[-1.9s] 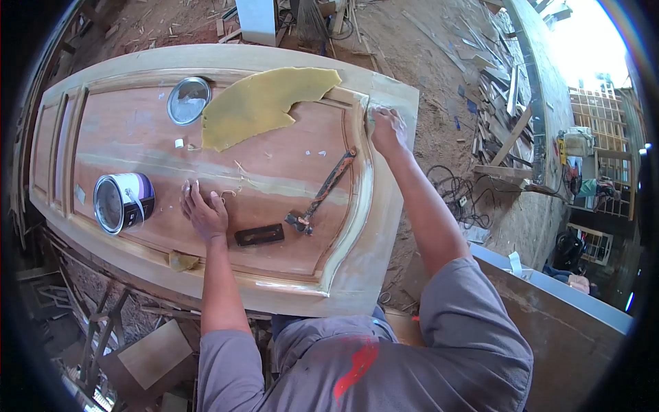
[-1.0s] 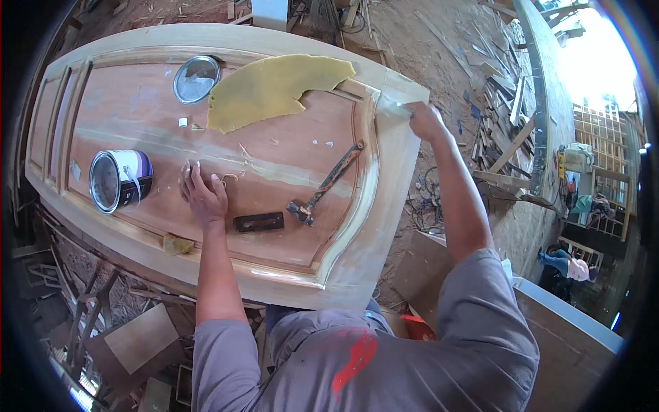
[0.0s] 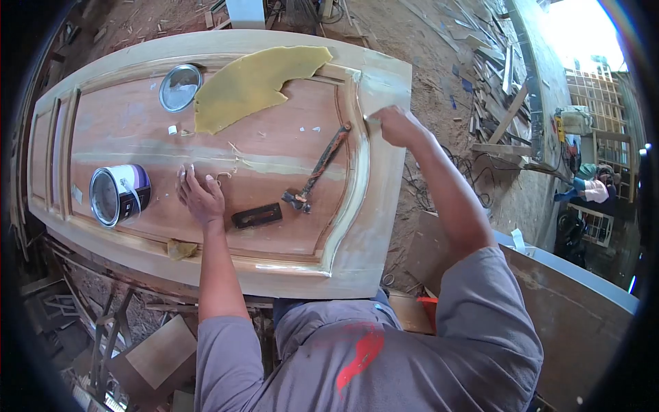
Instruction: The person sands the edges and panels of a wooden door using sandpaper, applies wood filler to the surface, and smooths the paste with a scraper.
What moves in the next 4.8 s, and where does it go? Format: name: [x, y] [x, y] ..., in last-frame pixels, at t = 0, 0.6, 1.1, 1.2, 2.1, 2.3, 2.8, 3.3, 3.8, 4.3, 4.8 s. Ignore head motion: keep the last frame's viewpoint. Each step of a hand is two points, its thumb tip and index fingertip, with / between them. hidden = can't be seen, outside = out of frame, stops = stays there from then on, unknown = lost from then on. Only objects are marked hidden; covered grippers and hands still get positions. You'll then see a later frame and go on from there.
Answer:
wide metal scraper with green handle: [374, 117] [370, 117] [377, 91] [379, 84] [372, 85] [376, 92] [369, 128] [369, 135] [385, 158] [392, 210] [403, 257]
left hand: [208, 176]/[190, 165] [207, 175]/[189, 165] [206, 176]/[189, 165] [206, 175]/[189, 165] [207, 176]/[189, 165] [207, 175]/[189, 165] [207, 175]/[189, 165] [207, 175]/[190, 164] [207, 175]/[190, 165] [209, 177]/[191, 166] [203, 188]/[190, 183]
right hand: [389, 125]/[370, 118] [376, 118]/[365, 109] [375, 91]/[377, 92] [376, 82]/[377, 83] [372, 88]/[374, 82] [373, 96]/[373, 89] [373, 121]/[360, 91] [372, 126]/[361, 97] [388, 151]/[366, 121] [402, 208]/[388, 188] [407, 268]/[409, 252]

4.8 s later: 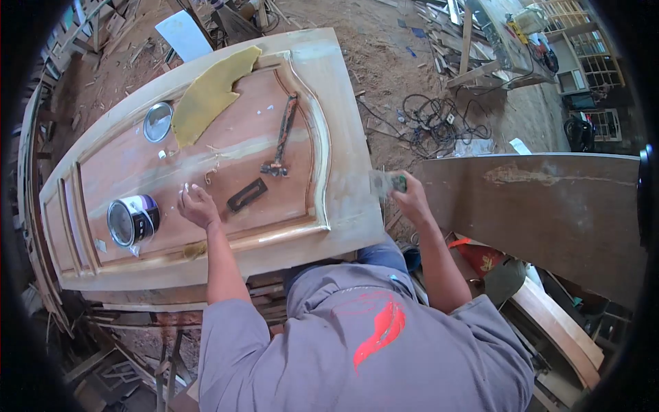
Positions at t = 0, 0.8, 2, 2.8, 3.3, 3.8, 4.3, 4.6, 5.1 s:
wide metal scraper with green handle: [385, 183] [332, 211] [363, 210] [307, 205] [205, 270] [237, 280] [278, 271] [341, 253] [308, 286]
left hand: [195, 185]/[184, 185] [289, 323]/[269, 314] [257, 260]/[265, 266] [240, 275]/[241, 279] [209, 303]/[221, 314] [290, 326]/[298, 332] [308, 324]/[313, 328] [282, 323]/[279, 322] [283, 322]/[271, 317]
right hand: [394, 192]/[389, 176] [350, 212]/[335, 211] [369, 213]/[368, 203] [310, 209]/[308, 199] [214, 265]/[204, 266] [247, 280]/[248, 278] [292, 270]/[289, 271] [352, 253]/[341, 252] [313, 279]/[315, 275]

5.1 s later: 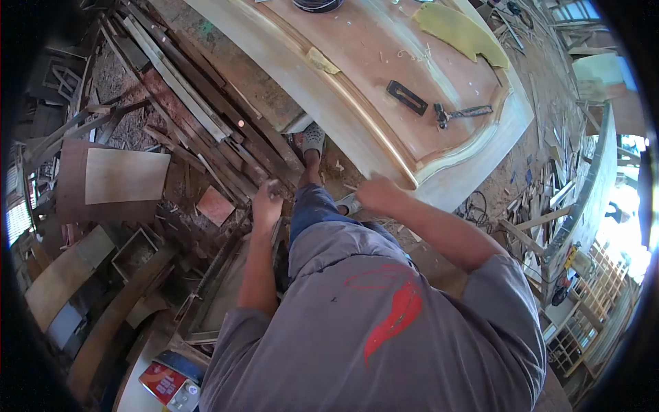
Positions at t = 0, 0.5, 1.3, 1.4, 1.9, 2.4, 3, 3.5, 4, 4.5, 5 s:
wide metal scraper with green handle: [353, 201] [437, 225] [438, 198] [452, 203] [446, 198] [424, 121] [403, 77] [349, 32] [383, 86] [407, 194] [326, 191]
open can of wood filler: [317, 4] [317, 4] [317, 4] [317, 4] outside outside outside stops
small yellow sandpaper scrap: [322, 61] [322, 61] [322, 61] [322, 61] [322, 61] [322, 61] [322, 61] [324, 70] [326, 79] stops
left hand: [281, 198]/[274, 183] [286, 202]/[283, 182] [259, 99]/[256, 108] [255, 67]/[253, 57] [315, 7]/outside [341, 31]/outside [345, 56]/[340, 46] [335, 39]/[351, 44] [361, 104]/[387, 89] [392, 220]/[413, 170] [313, 219]/[311, 194]
right hand: [367, 203]/[370, 201] [438, 234]/[438, 227] [437, 201]/[436, 201] [450, 206]/[451, 203] [445, 202]/[448, 198] [425, 127]/[424, 124] [412, 89]/[412, 81] [394, 31]/[361, 26] [386, 65]/[350, 55] [400, 152]/[365, 115] [406, 120]/[406, 115]

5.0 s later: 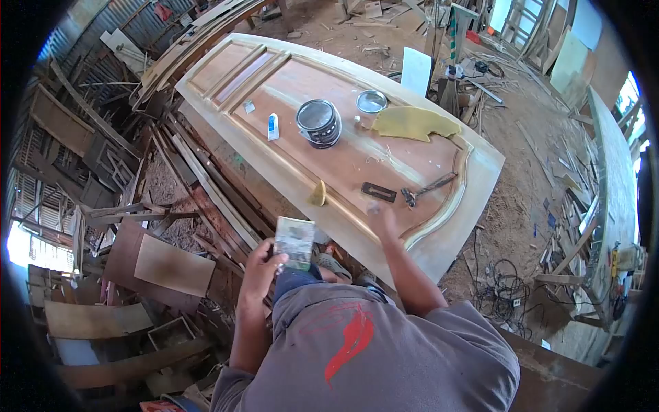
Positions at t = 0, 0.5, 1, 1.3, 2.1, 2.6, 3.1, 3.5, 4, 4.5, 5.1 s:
wide metal scraper with green handle: [293, 242] [252, 228] [219, 185] [204, 176] [197, 198] [199, 193] [219, 156] [246, 146] [254, 144] [264, 135] [274, 131]
narrow metal scraper: [249, 106] [249, 106] [249, 106] [249, 106] [249, 106] [245, 99] [255, 129] [307, 131] [371, 133] [322, 106] [324, 118]
left hand: [286, 257]/[287, 245] [241, 229]/[244, 222] [215, 189]/[215, 185] [199, 177]/[200, 177] [194, 199]/[195, 199] [196, 195]/[197, 196] [214, 157]/[214, 157] [241, 145]/[242, 143] [251, 145]/[254, 141] [258, 134]/[263, 133] [269, 132]/[274, 131]
right hand: [370, 206]/[373, 203] [373, 203]/[376, 192] [281, 160]/[285, 154] [254, 162]/[261, 151] [244, 103]/[246, 96] [241, 100]/[241, 96] [260, 125]/[258, 118] [309, 136]/[314, 128] [360, 127]/[363, 123] [317, 103]/[317, 102] [321, 110]/[320, 106]

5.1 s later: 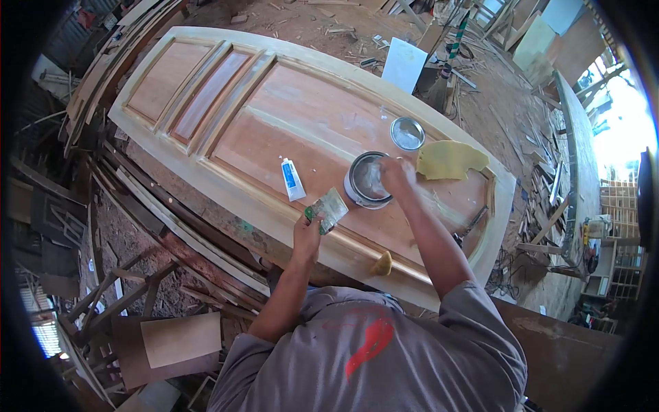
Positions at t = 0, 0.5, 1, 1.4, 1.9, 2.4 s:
narrow metal scraper: [378, 175] [375, 177] [379, 170] [363, 181] [356, 174] [365, 177]
right hand: [384, 171]/[378, 162] [386, 176]/[384, 173] [392, 168]/[391, 163] [373, 183]/[367, 178] [368, 178]/[361, 172] [380, 176]/[374, 169]

